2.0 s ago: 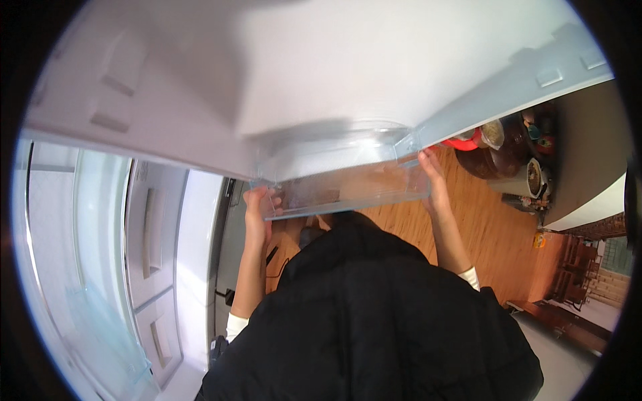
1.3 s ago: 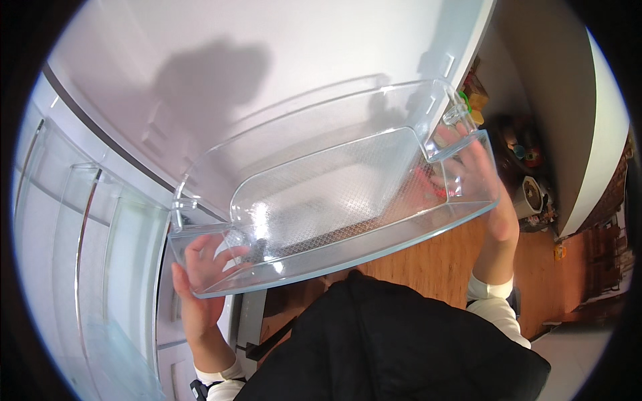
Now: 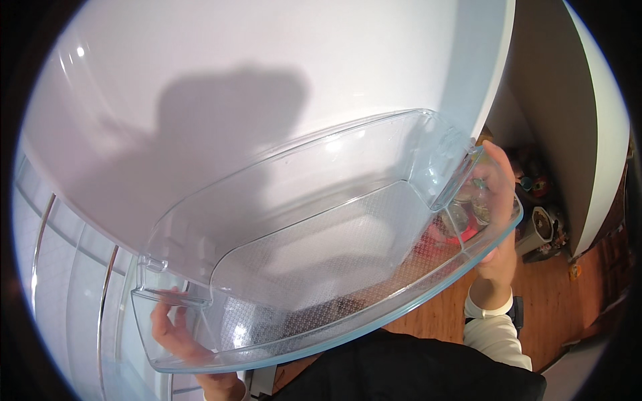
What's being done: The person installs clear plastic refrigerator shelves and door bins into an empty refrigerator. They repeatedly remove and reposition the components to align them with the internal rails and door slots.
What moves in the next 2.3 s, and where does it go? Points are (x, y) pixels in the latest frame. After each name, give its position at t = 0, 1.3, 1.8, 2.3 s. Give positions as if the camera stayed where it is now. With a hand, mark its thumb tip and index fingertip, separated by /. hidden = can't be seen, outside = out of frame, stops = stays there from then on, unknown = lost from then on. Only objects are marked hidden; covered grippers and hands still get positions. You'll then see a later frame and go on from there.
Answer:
large clear plastic door bin: (326, 251) (320, 326) (279, 330) (279, 278)
left hand: (212, 351)/(154, 294) (161, 390)/(142, 360) (149, 385)/(142, 335) (217, 363)/(132, 309)
right hand: (457, 273)/(482, 140) (457, 153)/(492, 122) (553, 228)/(508, 139) (485, 271)/(501, 149)

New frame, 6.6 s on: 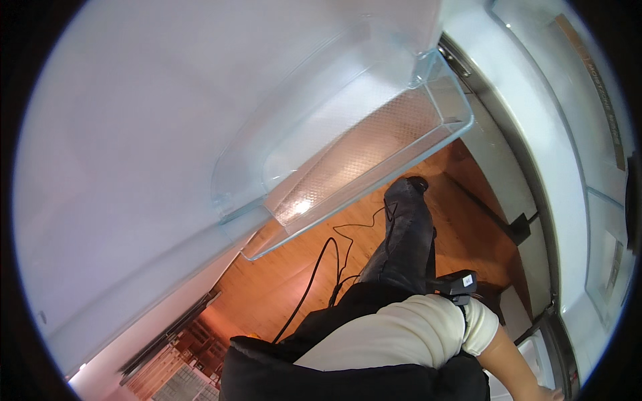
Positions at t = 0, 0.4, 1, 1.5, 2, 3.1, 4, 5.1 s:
large clear plastic door bin: hidden (530, 361) (479, 316) (474, 312) (472, 312) (474, 316) (478, 332) hidden
right hand: (501, 334)/(496, 316) (507, 324)/(501, 305) (512, 313)/(503, 295) (510, 317)/(501, 300) (513, 320)/(504, 302) (515, 366)/(511, 344) outside/(521, 377) unknown

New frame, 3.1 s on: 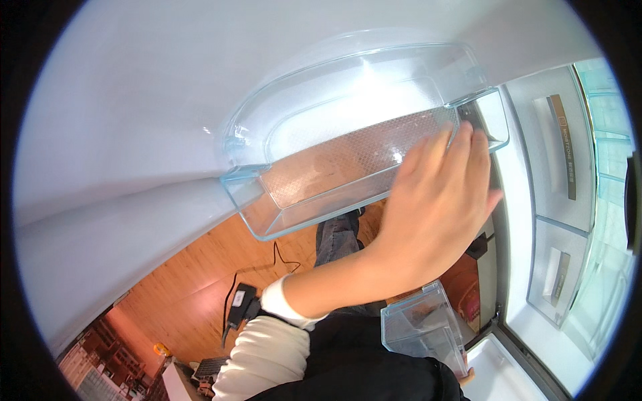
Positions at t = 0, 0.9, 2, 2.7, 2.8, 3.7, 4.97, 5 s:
large clear plastic door bin: (424, 329) (443, 337) hidden hidden hidden hidden hidden hidden
left hand: (487, 188)/(472, 158) (503, 283)/(516, 256) unknown
right hand: (476, 367)/(465, 350) (482, 394)/(488, 373) unknown

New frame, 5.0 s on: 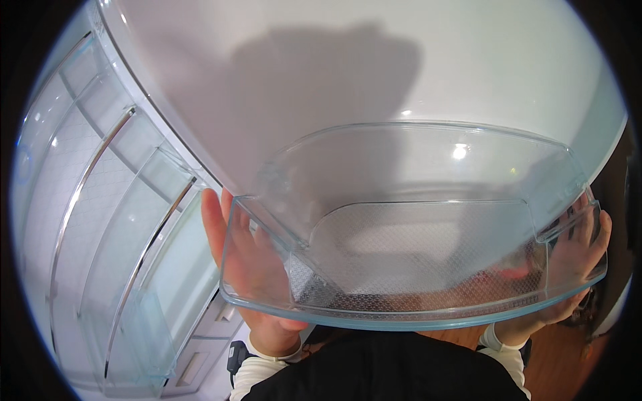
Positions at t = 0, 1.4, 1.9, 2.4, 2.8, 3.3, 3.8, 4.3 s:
large clear plastic door bin: (414, 233) (437, 239) (420, 262) (384, 307) outside hidden hidden hidden
left hand: (308, 316)/(202, 192) (288, 290)/(237, 228) (288, 301)/(240, 244) (347, 383)/(262, 332) outside unknown
right hand: (587, 285)/(601, 206) (503, 288)/(541, 251) (500, 256)/(530, 252) (534, 322)/(546, 293) (453, 378)/(437, 355) outside unknown

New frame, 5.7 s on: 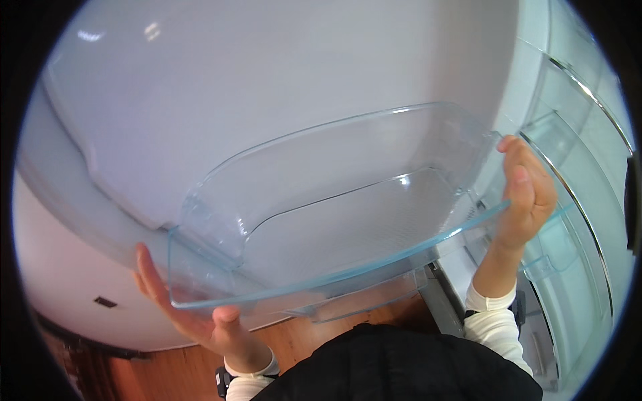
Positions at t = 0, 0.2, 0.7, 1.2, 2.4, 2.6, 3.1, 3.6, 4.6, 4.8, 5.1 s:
large clear plastic door bin: (346, 213) (350, 210) (364, 202) (348, 212) (358, 226) (359, 227) (362, 232) (362, 232) (389, 225) (381, 217) (386, 217)
left hand: (233, 312)/(142, 253) (226, 319)/(135, 257) (262, 324)/(198, 249) (301, 280)/(237, 203) (333, 255)/(315, 242) (321, 250)/(307, 247) (269, 302)/(269, 267) (238, 319)/(246, 297) (351, 256)/(312, 264) (351, 254)/(308, 261) (353, 264)/(309, 261)
right hand: (515, 170)/(515, 192) (514, 172)/(513, 194) (487, 209)/(487, 146) (446, 180)/(453, 140) (375, 211)/(337, 166) (324, 231)/(324, 202) (319, 232)/(328, 202) (312, 287)/(313, 244) (491, 221)/(480, 231) (430, 217)/(428, 215) (436, 229)/(434, 224)

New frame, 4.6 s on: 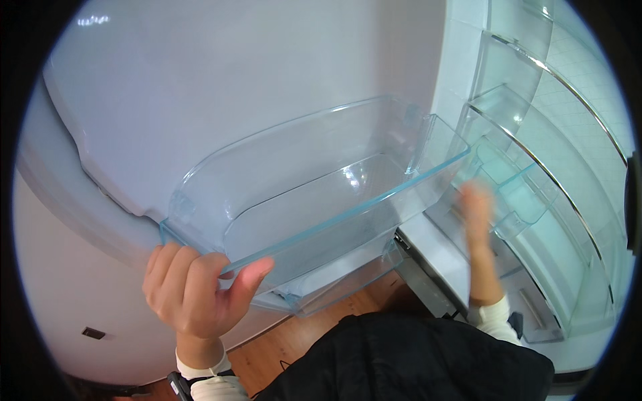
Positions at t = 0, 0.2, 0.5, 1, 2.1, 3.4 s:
large clear plastic door bin: (316, 203) (318, 202) (319, 198) (315, 194) (324, 215) (293, 213)
left hand: (271, 255)/(218, 273) (268, 251)/(212, 269) (266, 265)/(211, 269) (209, 291)/(219, 234) (253, 249)/(222, 199) (198, 288)/(183, 257)
right hand: (460, 182)/(449, 197) (384, 195)/(383, 195) (393, 205)/(391, 201) (434, 186)/(440, 160) (459, 177)/(437, 159) (329, 254)/(330, 225)

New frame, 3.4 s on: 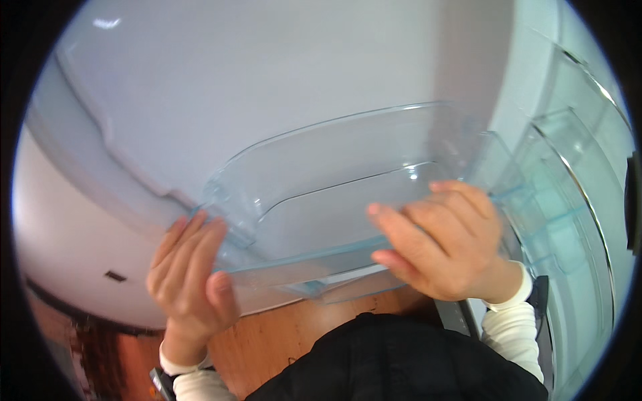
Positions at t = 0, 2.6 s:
large clear plastic door bin: (351, 195) (383, 226)
left hand: (221, 260)/(214, 221) outside
right hand: (382, 251)/(391, 219) (562, 315)/(563, 323)

